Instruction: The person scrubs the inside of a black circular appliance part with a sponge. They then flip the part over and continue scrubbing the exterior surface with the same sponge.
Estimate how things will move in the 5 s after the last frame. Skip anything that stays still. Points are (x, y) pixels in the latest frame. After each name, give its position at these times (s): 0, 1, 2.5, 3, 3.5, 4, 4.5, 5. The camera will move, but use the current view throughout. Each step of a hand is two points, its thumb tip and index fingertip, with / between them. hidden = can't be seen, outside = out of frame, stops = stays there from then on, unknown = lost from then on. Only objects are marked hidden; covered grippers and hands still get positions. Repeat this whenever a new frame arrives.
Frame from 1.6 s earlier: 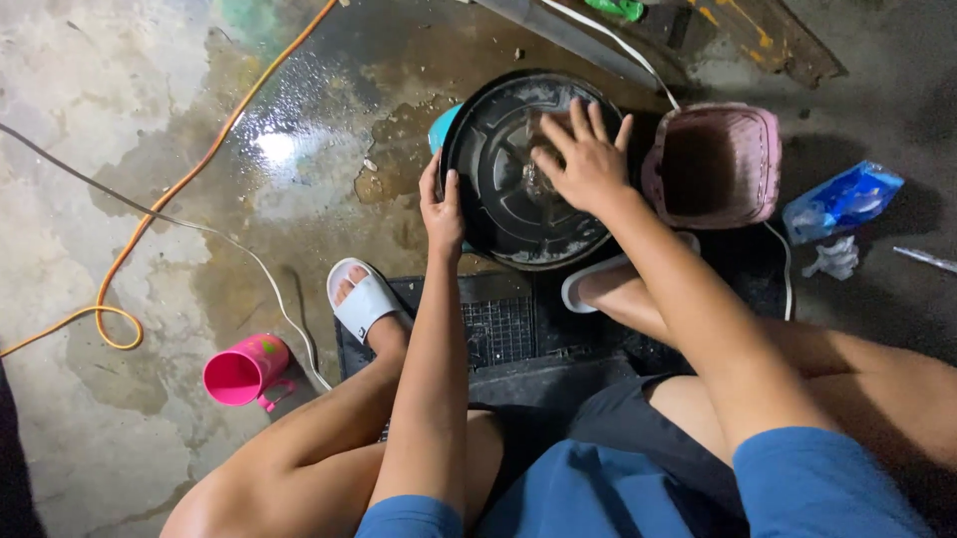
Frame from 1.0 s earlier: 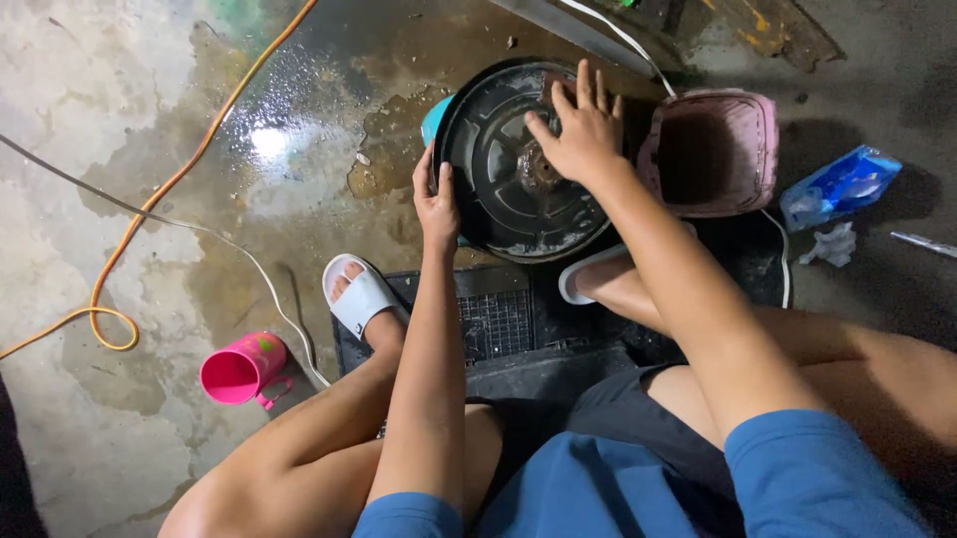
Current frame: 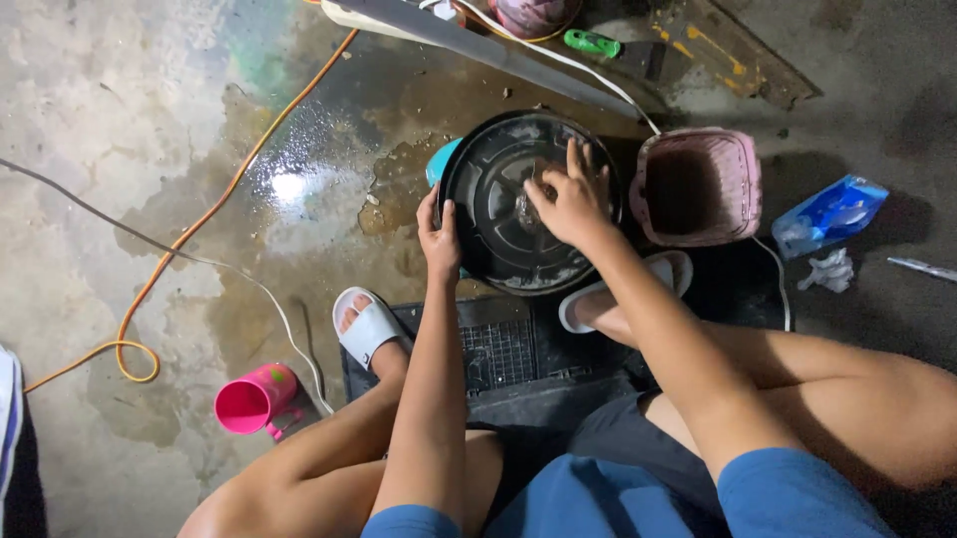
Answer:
brown sponge: (556, 173) (545, 181) (553, 159) (551, 176) (554, 172) (542, 156) (514, 157) (483, 181)
right hand: (527, 178)/(539, 177) (532, 183)/(555, 199) (538, 182)/(532, 163) (564, 191)/(533, 166) (558, 215)/(537, 169) (487, 206)/(513, 157) (474, 219)/(484, 165) (463, 236)/(465, 179)

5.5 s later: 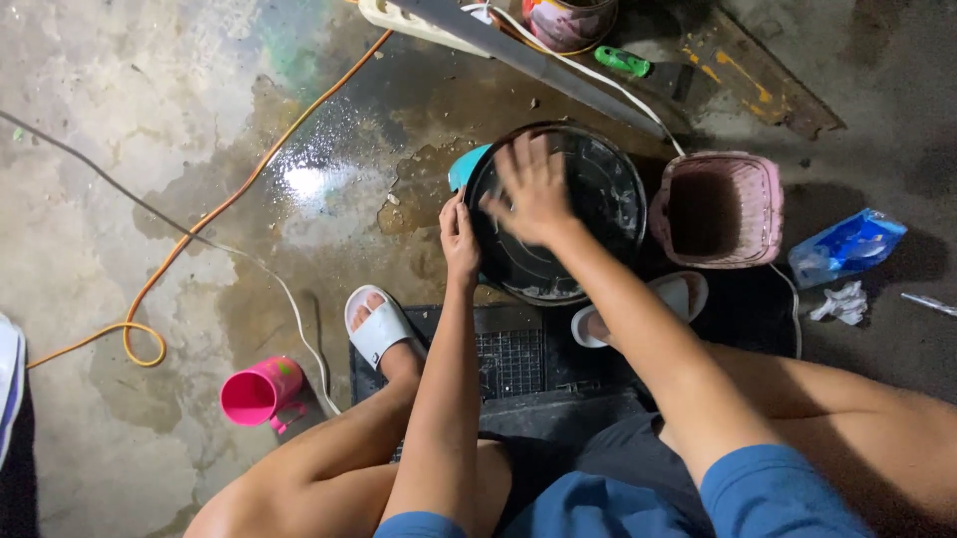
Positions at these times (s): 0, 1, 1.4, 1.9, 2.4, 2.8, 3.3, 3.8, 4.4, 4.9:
brown sponge: (523, 154) (609, 167) (601, 172) (608, 145) (618, 162) (626, 177) (637, 195) (625, 156) (615, 155) (617, 152)
right hand: (484, 204)/(499, 153) (534, 191)/(583, 155) (567, 187)/(607, 158) (607, 153)/(603, 145) (561, 122)/(576, 131) (590, 144)/(581, 140) (636, 207)/(637, 197) (633, 167)/(632, 166) (623, 165)/(621, 168) (554, 134)/(548, 138)

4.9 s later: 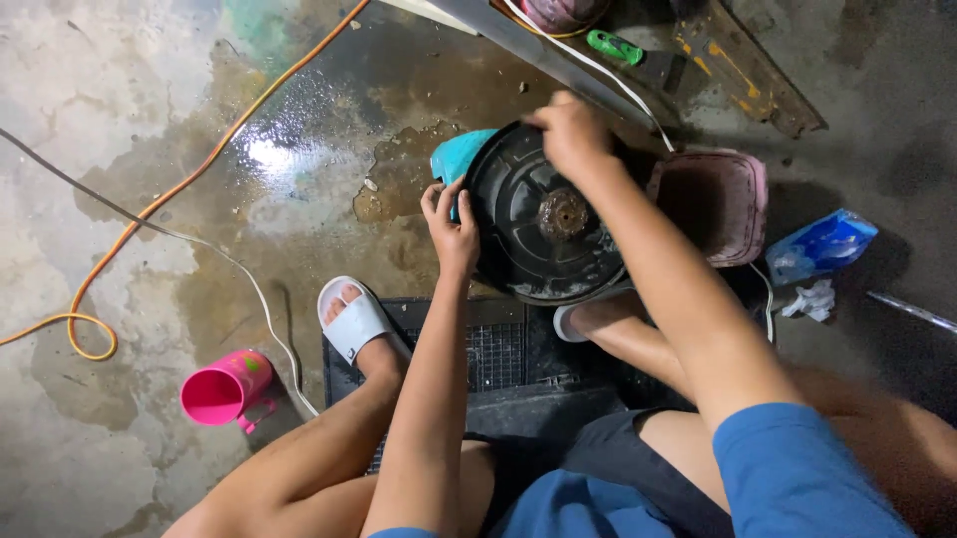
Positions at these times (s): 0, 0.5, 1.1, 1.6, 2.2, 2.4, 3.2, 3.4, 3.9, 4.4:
brown sponge: (611, 140) (612, 136) (494, 143) (613, 137) (627, 140) (618, 131) (604, 136) (571, 125) (593, 122) (645, 203)
right hand: (547, 118)/(539, 122) (619, 146)/(615, 152) (511, 135)/(498, 139) (618, 149)/(616, 163) (624, 154)/(631, 146) (614, 147)/(617, 135) (615, 145)/(606, 138) (584, 130)/(565, 124) (602, 134)/(594, 127) (637, 211)/(633, 220)

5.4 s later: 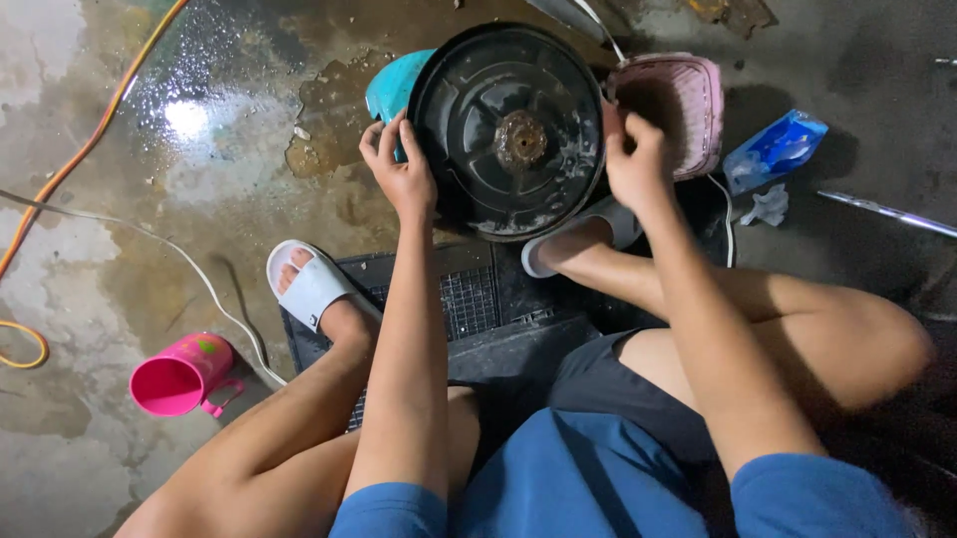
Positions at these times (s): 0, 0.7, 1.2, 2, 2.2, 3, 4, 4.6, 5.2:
brown sponge: (612, 126) (564, 177) (513, 210) (491, 213) (525, 212) (451, 175) (442, 120) (441, 142) (445, 139)
left hand: (408, 126)/(407, 113) (404, 128)/(405, 114) (405, 128)/(405, 114) (405, 131)/(404, 114) (406, 129)/(404, 114) (408, 126)/(406, 113) (406, 133)/(403, 115) (406, 140)/(406, 118) (460, 195)/(397, 132)
right hand: (609, 138)/(600, 129) (545, 214)/(545, 188) (512, 239)/(510, 204) (477, 253)/(485, 207) (499, 254)/(515, 209) (432, 233)/(448, 189) (453, 158)/(436, 116) (466, 146)/(440, 134) (469, 194)/(447, 165)

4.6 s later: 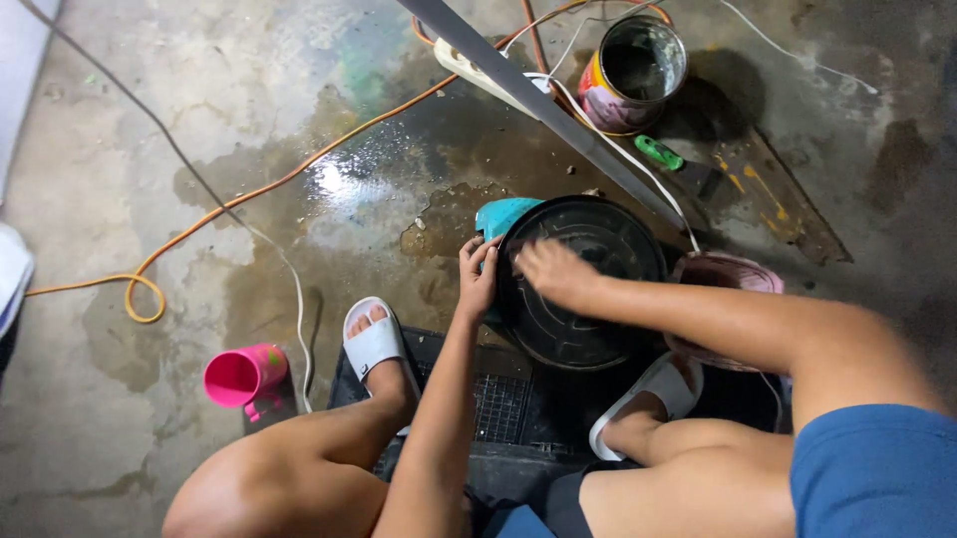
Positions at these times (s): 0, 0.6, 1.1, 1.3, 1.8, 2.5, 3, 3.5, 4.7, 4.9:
black circular appliance part: (580, 282) (578, 276) (583, 270) (582, 264) (582, 271) (574, 265) (584, 263) (581, 265) (581, 258) (585, 259)
brown sponge: (522, 260) (526, 259) (557, 219) (532, 241) (571, 206) (537, 224) (535, 227) (549, 243) (528, 233) (569, 244)
left hand: (496, 250)/(502, 234) (522, 304)/(491, 242) (535, 296)/(484, 234) (537, 292)/(487, 230) (538, 295)/(490, 233) (528, 309)/(476, 247) (533, 297)/(475, 246) stops
right hand: (540, 270)/(523, 254) (529, 307)/(520, 279) (541, 280)/(530, 236) (528, 297)/(514, 247) (548, 268)/(539, 223) (528, 304)/(515, 248) (538, 300)/(514, 261) (545, 312)/(528, 264) (535, 297)/(519, 259) (567, 307)/(553, 267)

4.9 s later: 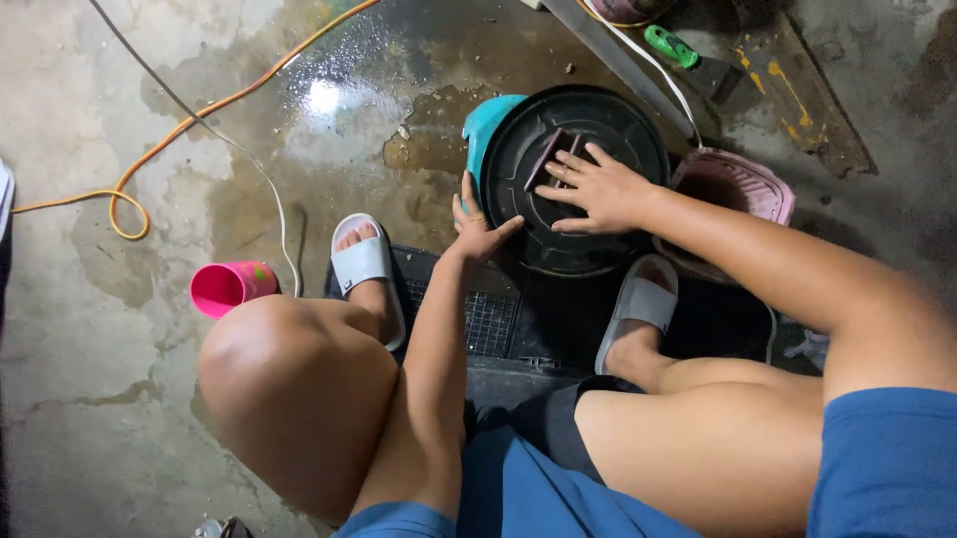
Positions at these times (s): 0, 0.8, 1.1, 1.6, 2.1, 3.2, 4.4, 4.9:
brown sponge: (555, 163) (549, 157) (532, 175) (533, 168) (544, 172) (538, 225) (522, 212) (525, 211)
left hand: (520, 221)/(463, 173) (519, 216)/(464, 172) (497, 200)/(465, 175) stops
right hand: (552, 229)/(539, 190) (549, 220)/(537, 187) (529, 244)/(523, 205) (524, 241)/(516, 197) (523, 240)/(521, 195) (541, 235)/(529, 225) (534, 223)/(530, 225) (538, 218)/(527, 222)

